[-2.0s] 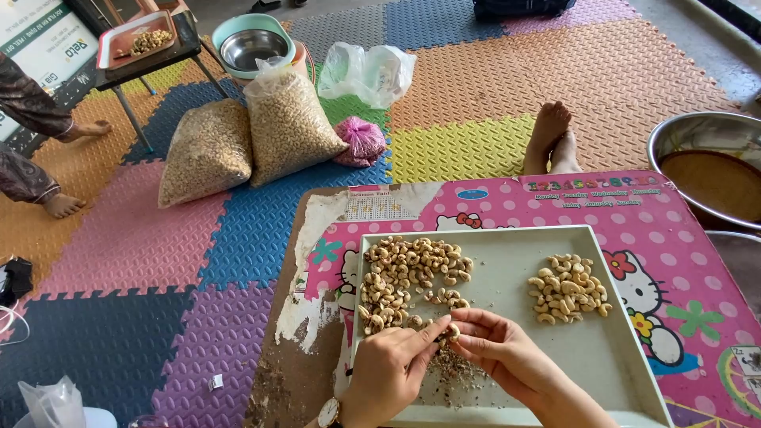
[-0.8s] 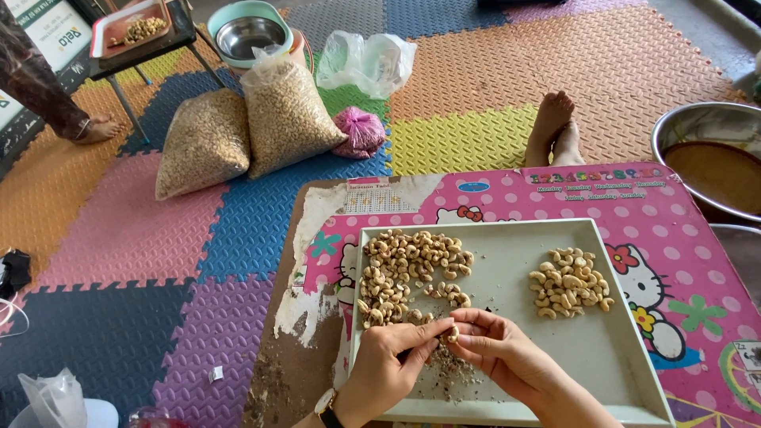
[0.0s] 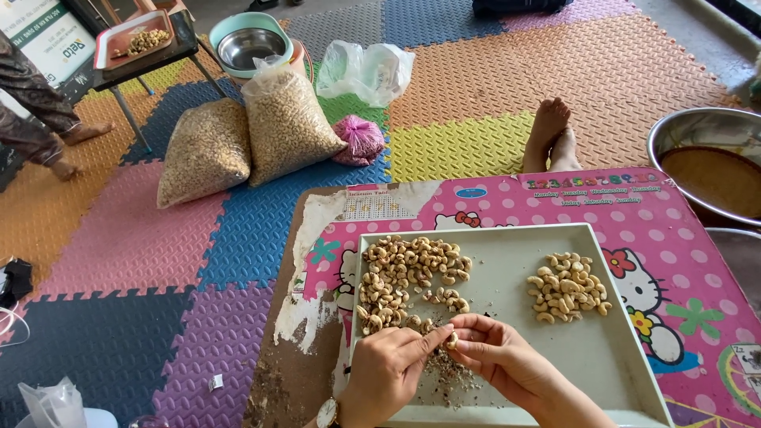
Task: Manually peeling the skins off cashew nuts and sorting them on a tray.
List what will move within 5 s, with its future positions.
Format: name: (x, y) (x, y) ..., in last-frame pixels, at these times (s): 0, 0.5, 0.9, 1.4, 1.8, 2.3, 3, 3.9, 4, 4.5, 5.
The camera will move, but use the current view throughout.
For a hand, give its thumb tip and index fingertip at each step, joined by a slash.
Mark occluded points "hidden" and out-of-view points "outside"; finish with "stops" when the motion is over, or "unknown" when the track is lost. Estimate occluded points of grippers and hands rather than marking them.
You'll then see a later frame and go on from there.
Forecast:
small black peeling knife: (407, 333) (409, 317) (404, 319) (406, 334) hidden hidden (393, 354) (399, 346) (400, 347) (396, 359) (396, 359)
cashew nut: (452, 340) (551, 298) hidden hidden hidden hidden hidden hidden hidden hidden hidden
cashew nut: hidden hidden hidden (451, 323) (458, 333) (458, 338) (454, 333) stops
left hand: (426, 353)/(449, 327) (408, 326)/(417, 291) (403, 330)/(412, 294) (414, 342)/(423, 303) (431, 357)/(450, 322) (437, 359)/(454, 325) (429, 349)/(447, 315) (424, 345)/(444, 314) (418, 349)/(443, 315) (428, 351)/(444, 313) (421, 355)/(443, 317)
right hand: (462, 345)/(452, 323) (553, 301)/(550, 294) (450, 297)/(440, 287) (454, 332)/(447, 322) (470, 336)/(455, 327) (467, 341)/(454, 333) (465, 336)/(452, 328) (464, 334)/(446, 318) (462, 336)/(445, 321) (462, 339)/(447, 322) (463, 343)/(449, 322)

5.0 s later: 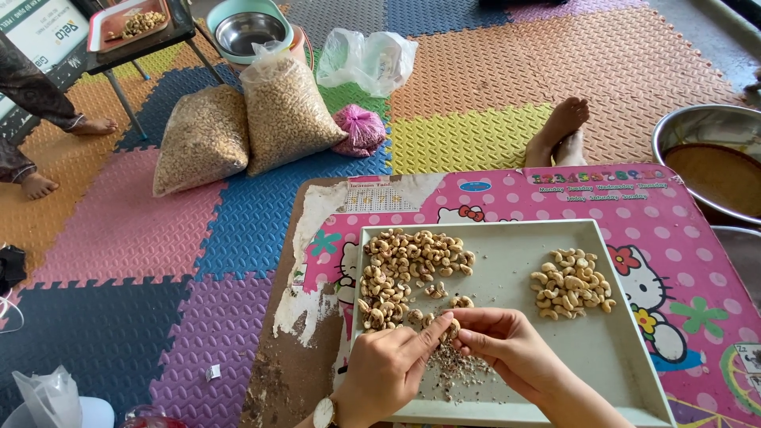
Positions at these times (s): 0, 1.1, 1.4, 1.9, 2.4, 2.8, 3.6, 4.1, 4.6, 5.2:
left hand: (424, 349)/(447, 311) (436, 350)/(448, 317) (434, 350)/(449, 321) (436, 352)/(453, 323) (436, 350)/(450, 319) (434, 350)/(452, 318) (439, 347)/(446, 306) (437, 353)/(454, 315) (433, 354)/(455, 318) (426, 351)/(453, 315)

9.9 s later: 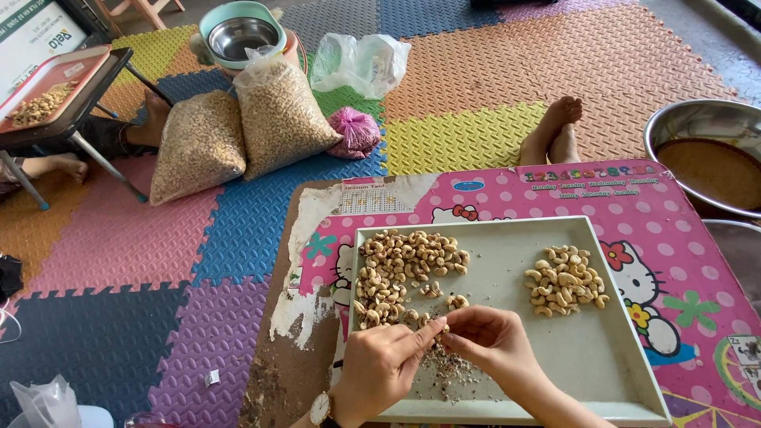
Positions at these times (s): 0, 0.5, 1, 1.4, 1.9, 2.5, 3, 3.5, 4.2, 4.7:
left hand: (423, 343)/(444, 318) (417, 344)/(439, 313) (414, 336)/(435, 312) (410, 331)/(407, 331) (422, 346)/(440, 313) (421, 346)/(433, 311) (415, 349)/(437, 315) (414, 345)/(436, 312) (415, 339)/(428, 304) (420, 338)/(433, 307)
right hand: (446, 343)/(441, 324) (445, 345)/(442, 320) (442, 345)/(439, 322) (454, 330)/(444, 317) (458, 328)/(444, 315) (452, 335)/(438, 318) (454, 337)/(444, 319) (452, 333)/(442, 316) (455, 331)/(439, 312) (452, 331)/(440, 307)

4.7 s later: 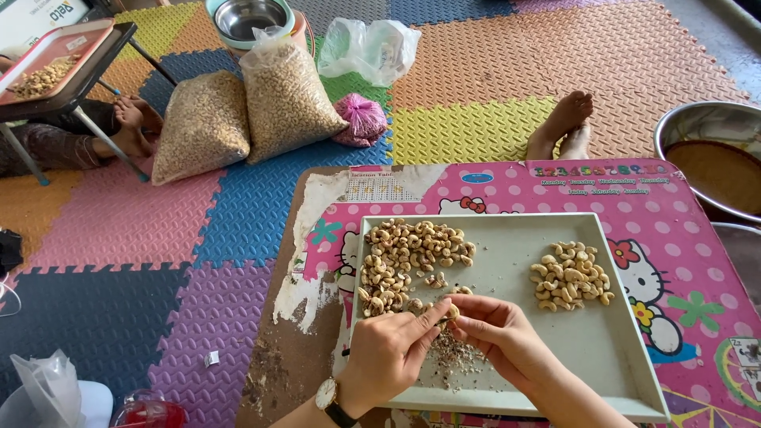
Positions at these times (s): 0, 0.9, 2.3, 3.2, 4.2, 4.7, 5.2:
cashew nut: (452, 313) (451, 316) (451, 319) (447, 328) (458, 318) stops
left hand: (433, 328)/(448, 298) (425, 335)/(452, 304) (420, 319)/(436, 289) (436, 339)/(446, 319) (431, 339)/(451, 310) (429, 339)/(453, 311) (423, 338)/(450, 308)
right hand: (462, 322)/(451, 299) (457, 332)/(454, 306) (459, 329)/(450, 307) (460, 322)/(449, 325) (465, 325)/(461, 316) stops

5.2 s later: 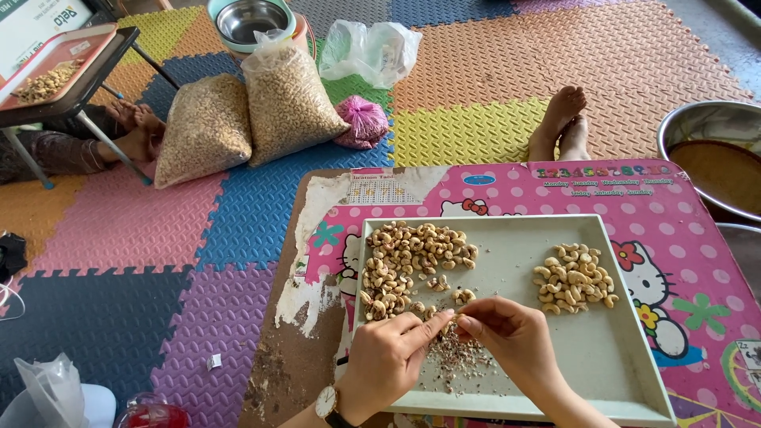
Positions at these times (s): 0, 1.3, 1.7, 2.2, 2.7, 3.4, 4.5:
small black peeling knife: (397, 339) (401, 339) (401, 336) (402, 332) (382, 322) (369, 296) (405, 324)
cashew nut: (458, 319) (459, 319) (459, 318) (456, 317) (448, 328) (558, 278) hidden
left hand: (423, 340)/(450, 311) (433, 340)/(452, 302) (429, 340)/(451, 304) (425, 329)/(446, 299) (420, 310)/(400, 321) (402, 279)/(398, 292) (438, 326)/(438, 333)
right hand: (466, 326)/(462, 314) (469, 320)/(467, 319) (470, 318)/(466, 318) (470, 318)/(468, 319) (455, 333)/(448, 322) (562, 286)/(562, 275) (460, 347)/(448, 326)

